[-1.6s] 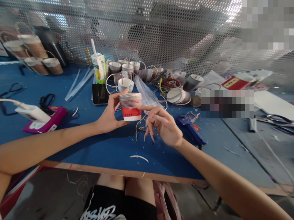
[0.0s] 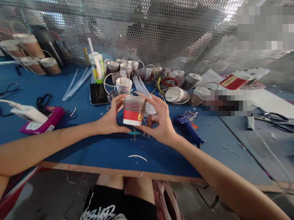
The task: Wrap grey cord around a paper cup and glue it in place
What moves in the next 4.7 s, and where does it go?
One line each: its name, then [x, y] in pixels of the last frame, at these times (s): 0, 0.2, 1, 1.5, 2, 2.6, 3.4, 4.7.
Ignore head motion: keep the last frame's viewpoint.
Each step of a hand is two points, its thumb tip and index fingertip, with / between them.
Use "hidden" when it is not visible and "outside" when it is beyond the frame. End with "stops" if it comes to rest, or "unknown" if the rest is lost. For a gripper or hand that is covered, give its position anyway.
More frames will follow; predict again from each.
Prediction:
red paper cup wrapped in grey cord: [134, 111] [132, 112] [120, 94] [122, 99] [125, 103] [127, 105] [128, 105] [127, 102]
blue hot glue gun: [189, 126] [189, 126] [186, 119] [202, 116] [166, 106] [161, 112] [163, 112] [169, 110]
grey cord: [147, 112] [145, 113] [136, 106] [137, 109] [138, 113] [138, 116] [139, 116] [140, 110]
left hand: [131, 132]/[128, 96] [133, 126]/[128, 96] [125, 108]/[110, 89] [125, 111]/[114, 91] [127, 114]/[120, 94] [128, 117]/[123, 96] [128, 117]/[123, 95] [129, 117]/[120, 94]
right hand: [138, 126]/[147, 95] [138, 125]/[145, 96] [171, 118]/[187, 115] [192, 121]/[193, 123] [155, 111]/[156, 118] [145, 116]/[153, 124] [151, 118]/[156, 122] [157, 118]/[165, 127]

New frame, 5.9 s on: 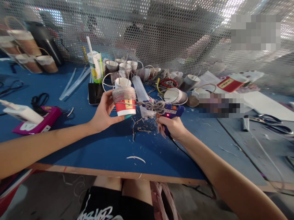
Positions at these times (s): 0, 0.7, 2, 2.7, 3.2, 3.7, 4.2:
red paper cup wrapped in grey cord: [124, 101] [118, 98] [128, 108] stops
blue hot glue gun: [168, 111] [176, 113] [169, 125] stops
left hand: [127, 118]/[117, 93] [125, 110]/[112, 89] [128, 121]/[122, 98] [129, 124]/[121, 98] [129, 122]/[120, 98] [128, 121]/[119, 96] [129, 121]/[121, 98]
right hand: [155, 120]/[163, 129] [171, 119]/[183, 115] [164, 114]/[158, 118] [166, 109]/[156, 118] [169, 110]/[156, 119] [171, 109]/[161, 116] [169, 109]/[157, 118]

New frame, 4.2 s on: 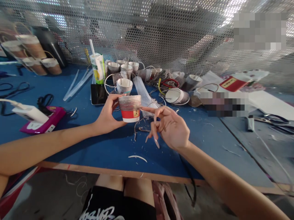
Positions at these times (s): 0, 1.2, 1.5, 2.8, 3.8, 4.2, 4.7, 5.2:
red paper cup wrapped in grey cord: [130, 109] [132, 111] [129, 106] [128, 105] [123, 100] [124, 107] [121, 104] [118, 100]
grey cord: [145, 111] [147, 110] [145, 109] [145, 109] [140, 102] [139, 106] [135, 110] [136, 101]
left hand: [131, 121]/[123, 98] [131, 123]/[127, 100] [130, 120]/[122, 98] [129, 126]/[118, 94] [130, 117]/[114, 94] [131, 120]/[118, 96] [130, 115]/[114, 91] [128, 109]/[109, 91]
right hand: [171, 109]/[159, 118] [148, 130]/[141, 131] [162, 120]/[150, 127] [145, 119]/[149, 110] [162, 97]/[153, 89] [132, 121]/[132, 90] [130, 121]/[129, 100] [162, 121]/[173, 117]

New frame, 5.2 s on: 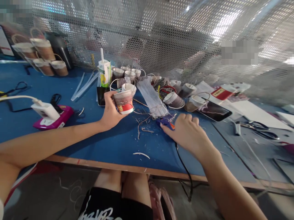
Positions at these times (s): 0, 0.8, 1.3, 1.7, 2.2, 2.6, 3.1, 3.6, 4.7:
red paper cup wrapped in grey cord: [124, 102] [132, 111] [128, 110] [130, 107] stops
blue hot glue gun: [166, 123] [199, 101] [171, 106] [166, 117] [164, 119] [165, 119] [167, 120] [168, 118] [168, 117]
grey cord: [140, 104] [146, 115] [144, 116] [143, 104] stops
left hand: [132, 110]/[117, 94] [132, 122]/[130, 102] [133, 120]/[127, 100] [135, 119]/[130, 97] [135, 120]/[131, 98] [135, 121]/[131, 98] [134, 120]/[131, 98] [135, 120]/[129, 97] [133, 121]/[125, 96]
right hand: [162, 123]/[172, 120] [183, 103]/[190, 111] [162, 104]/[160, 111] [151, 119]/[154, 124] [151, 122]/[153, 124] [151, 123]/[154, 126] [155, 123]/[156, 129] [156, 123]/[160, 128] [158, 121]/[162, 124]

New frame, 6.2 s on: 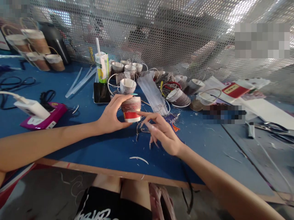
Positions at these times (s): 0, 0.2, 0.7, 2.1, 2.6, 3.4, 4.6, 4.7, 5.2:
red paper cup wrapped in grey cord: [131, 109] [131, 109] [133, 109] [139, 118] [132, 108] [134, 109] [128, 107] [128, 107] [128, 105]
blue hot glue gun: [169, 122] hidden hidden hidden hidden hidden [177, 113] [184, 108] [195, 105]
grey cord: [145, 105] [145, 104] [147, 105] [153, 117] [147, 105] [149, 112] [145, 111] [145, 109] [144, 113]
left hand: [134, 120]/[133, 97] [134, 120]/[133, 96] [134, 123]/[129, 96] [132, 137]/[133, 100] [133, 121]/[127, 97] [134, 123]/[126, 96] [130, 118]/[129, 95] [130, 117]/[129, 95] [131, 118]/[125, 93]
right hand: [149, 124]/[146, 125] [168, 114]/[162, 122] [165, 115]/[157, 121] [144, 133]/[154, 105] [153, 137]/[155, 121] [147, 132]/[155, 106] [172, 119]/[180, 117] [179, 112]/[183, 113] [183, 104]/[177, 110]

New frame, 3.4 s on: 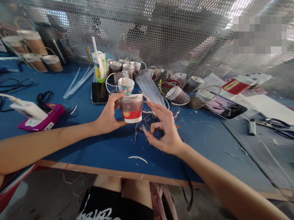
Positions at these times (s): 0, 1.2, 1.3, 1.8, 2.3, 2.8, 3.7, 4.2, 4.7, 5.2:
red paper cup wrapped in grey cord: [132, 108] [126, 107] [126, 106] [126, 104] [128, 106] [129, 106] [128, 103] [128, 102] [127, 101] [129, 103]
blue hot glue gun: hidden [176, 112] [183, 106] [193, 103] [166, 118] [166, 117] [172, 115] [172, 114] [176, 109] [166, 126]
grey cord: [147, 111] [143, 110] [143, 108] [142, 112] [142, 106] [143, 107] [142, 109] [143, 110] stops
left hand: [133, 123]/[124, 95] [129, 118]/[127, 94] [129, 116]/[127, 94] [130, 117]/[123, 92] [133, 118]/[127, 93] [133, 118]/[127, 93] [133, 118]/[120, 93] [132, 117]/[119, 93] [131, 116]/[120, 90] [130, 116]/[125, 88]
right hand: [146, 131]/[152, 105] [171, 117]/[179, 115] [178, 110]/[182, 111] [181, 102]/[175, 108] [148, 121]/[154, 128] [147, 121]/[153, 126] [157, 121]/[162, 125] [158, 120]/[162, 125] [168, 112]/[174, 116] [152, 125]/[155, 113]

